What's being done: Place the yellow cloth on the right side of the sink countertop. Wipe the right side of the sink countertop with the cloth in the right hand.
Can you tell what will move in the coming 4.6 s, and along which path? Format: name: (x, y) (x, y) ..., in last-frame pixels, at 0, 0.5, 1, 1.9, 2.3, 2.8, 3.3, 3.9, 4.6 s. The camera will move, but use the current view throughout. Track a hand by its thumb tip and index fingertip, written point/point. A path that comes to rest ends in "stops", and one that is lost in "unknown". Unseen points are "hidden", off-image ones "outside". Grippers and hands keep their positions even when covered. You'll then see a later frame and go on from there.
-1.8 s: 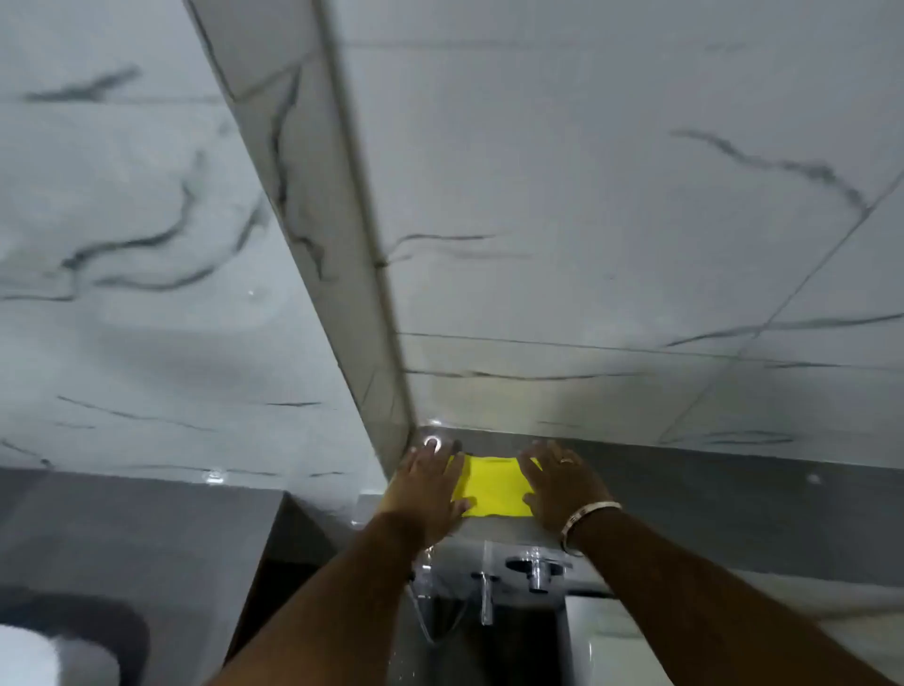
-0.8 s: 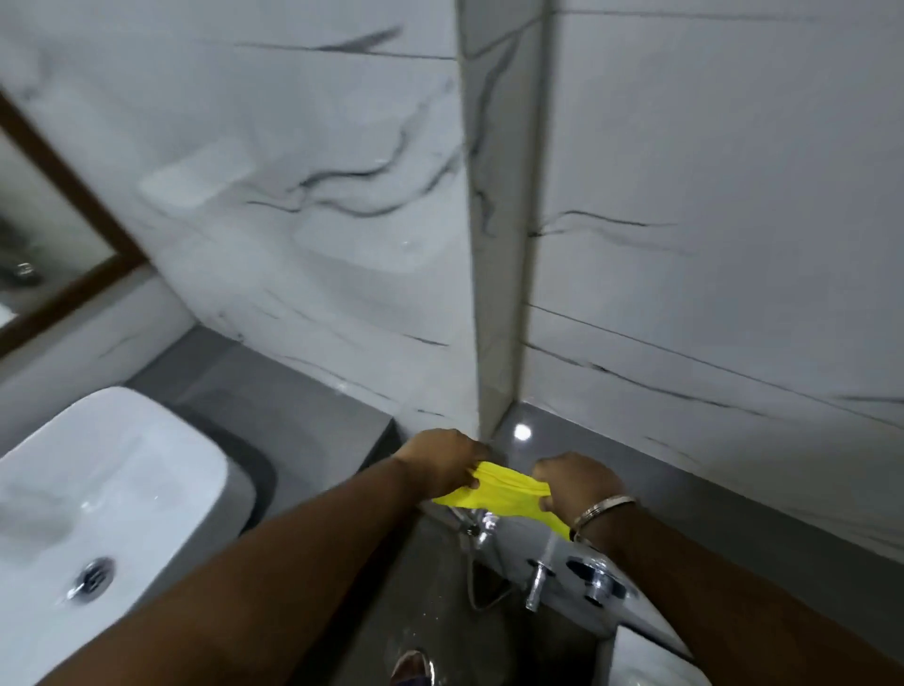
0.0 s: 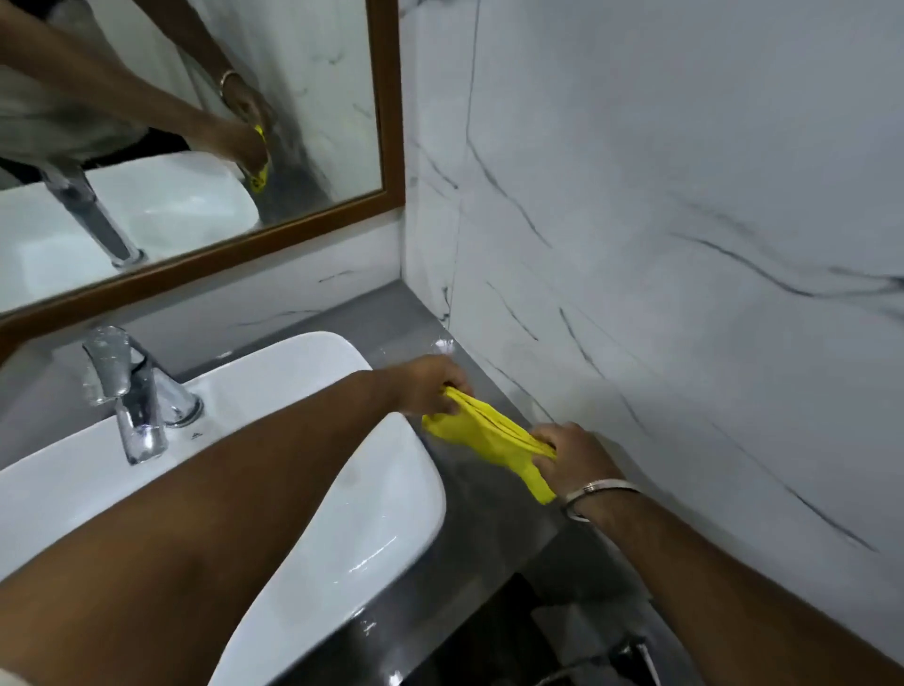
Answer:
yellow cloth: (492, 437) (479, 409) (446, 358) (467, 463) (457, 453) (464, 463) (466, 474) (519, 468) (469, 535)
left hand: (449, 411)/(461, 401) (428, 367)/(429, 341) (406, 399)/(373, 340) (410, 397)/(386, 342) (432, 442)/(407, 360) (433, 441)/(410, 357) (434, 440)/(411, 357) (431, 448)/(408, 363) (408, 507)/(383, 453)
right hand: (536, 459)/(526, 439) (511, 440)/(501, 408) (440, 376)/(440, 357) (465, 492)/(439, 459) (455, 490)/(431, 459) (458, 508)/(426, 477) (464, 505)/(436, 472) (507, 488)/(497, 454) (461, 590)/(438, 550)

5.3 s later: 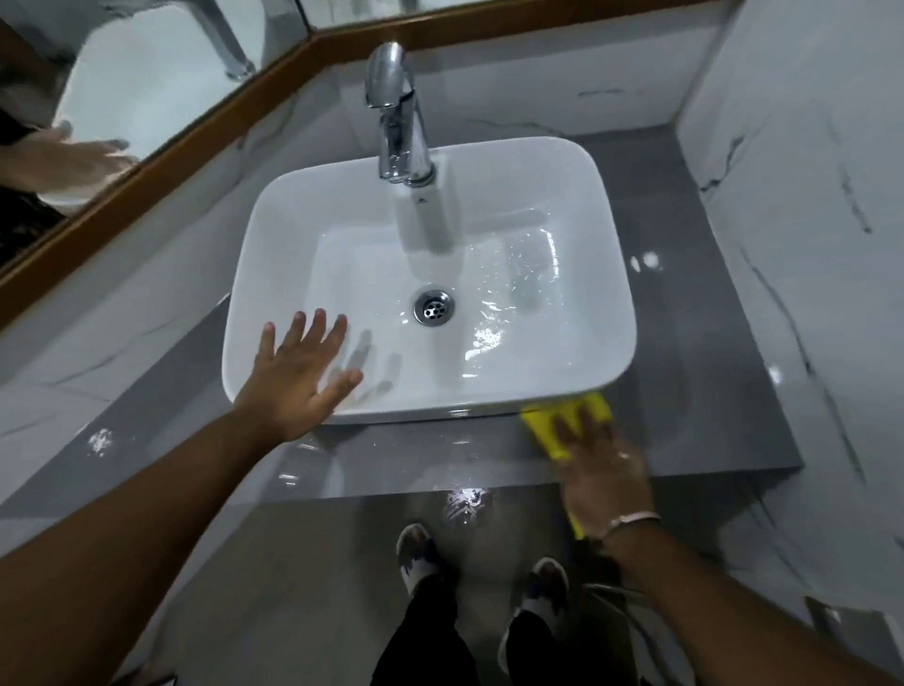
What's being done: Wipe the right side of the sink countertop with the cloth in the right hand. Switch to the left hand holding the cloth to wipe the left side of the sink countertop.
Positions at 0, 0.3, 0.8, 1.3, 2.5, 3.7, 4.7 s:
yellow cloth: (569, 436) (421, 449) (445, 436) (505, 444) (259, 485) (249, 432) (222, 391)
left hand: (357, 368)/(340, 317) (354, 373)/(337, 315) (283, 383)/(293, 319) (279, 384)/(285, 317) (285, 381)/(288, 320) (233, 408)/(225, 385) (209, 377)/(196, 379)
right hand: (576, 467)/(569, 427) (415, 500)/(410, 457) (401, 475)/(406, 431) (477, 470)/(494, 429) (296, 486)/(301, 457) (254, 379)/(289, 354) (264, 378)/(299, 362)

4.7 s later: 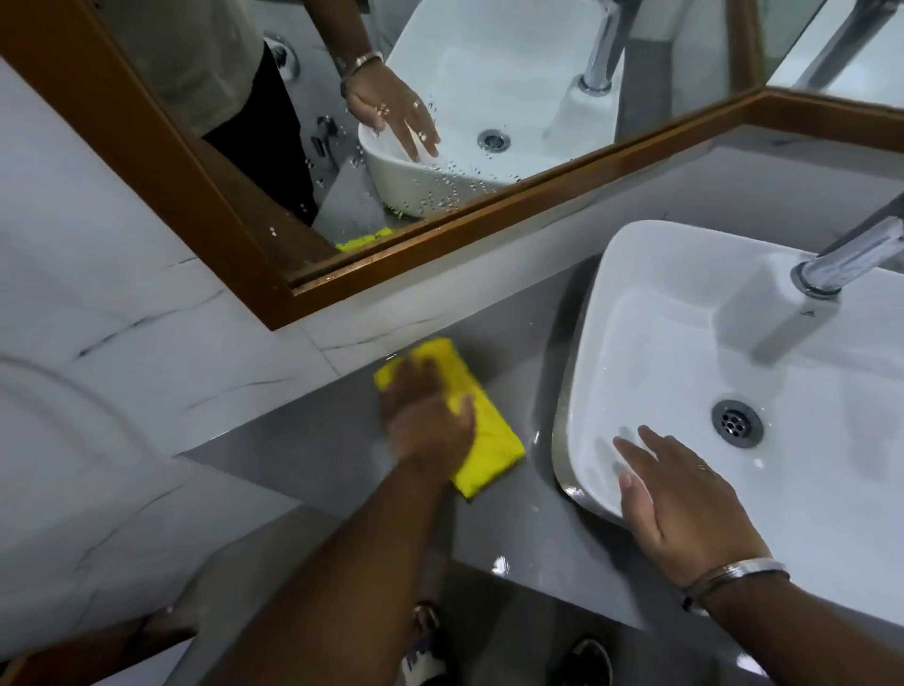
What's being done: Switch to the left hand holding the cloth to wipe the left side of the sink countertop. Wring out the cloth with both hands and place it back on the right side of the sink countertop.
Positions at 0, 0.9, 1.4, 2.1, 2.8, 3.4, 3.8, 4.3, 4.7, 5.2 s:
yellow cloth: (459, 413) (471, 497) (419, 494) (451, 519) (709, 630) (873, 682) (773, 642) (752, 628) outside outside
left hand: (463, 397)/(425, 383) (489, 490)/(435, 463) (435, 478)/(371, 486) (572, 492)/(593, 409) (586, 493)/(601, 420) (602, 526)/(608, 420) outside/(734, 641) (725, 644)/(702, 633) (726, 674)/(753, 614) outside
right hand: (626, 469)/(619, 444) (628, 474)/(620, 446) (632, 479)/(623, 437) (458, 616)/(470, 530) (586, 621)/(617, 565) outside/(733, 616) outside/(819, 660) outside/(796, 674) outside outside

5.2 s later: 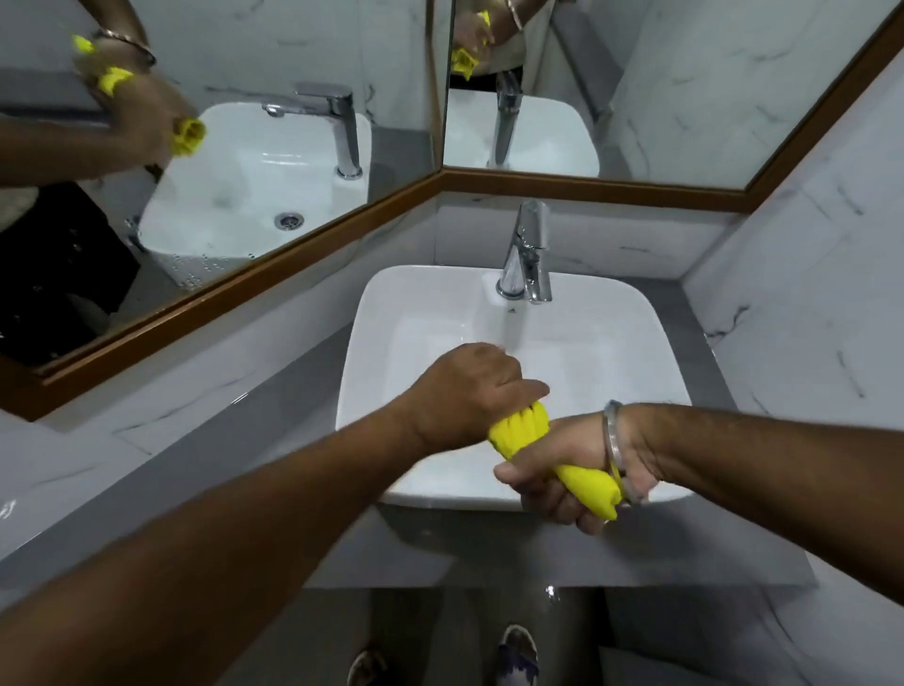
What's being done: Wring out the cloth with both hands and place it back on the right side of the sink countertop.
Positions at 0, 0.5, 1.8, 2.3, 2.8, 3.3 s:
yellow cloth: (540, 446) (520, 419) (542, 425) (549, 412) (514, 397) (667, 502)
left hand: (519, 396)/(536, 388) (524, 437)/(508, 450) (535, 400)/(508, 416) (519, 424)/(503, 398) (462, 379)/(472, 371) (612, 440)/(628, 441)
right hand: (498, 474)/(541, 484) (544, 405)/(544, 404) (578, 425)/(580, 391) (566, 389)/(565, 387) (581, 397)/(574, 395) (780, 567)/(769, 542)

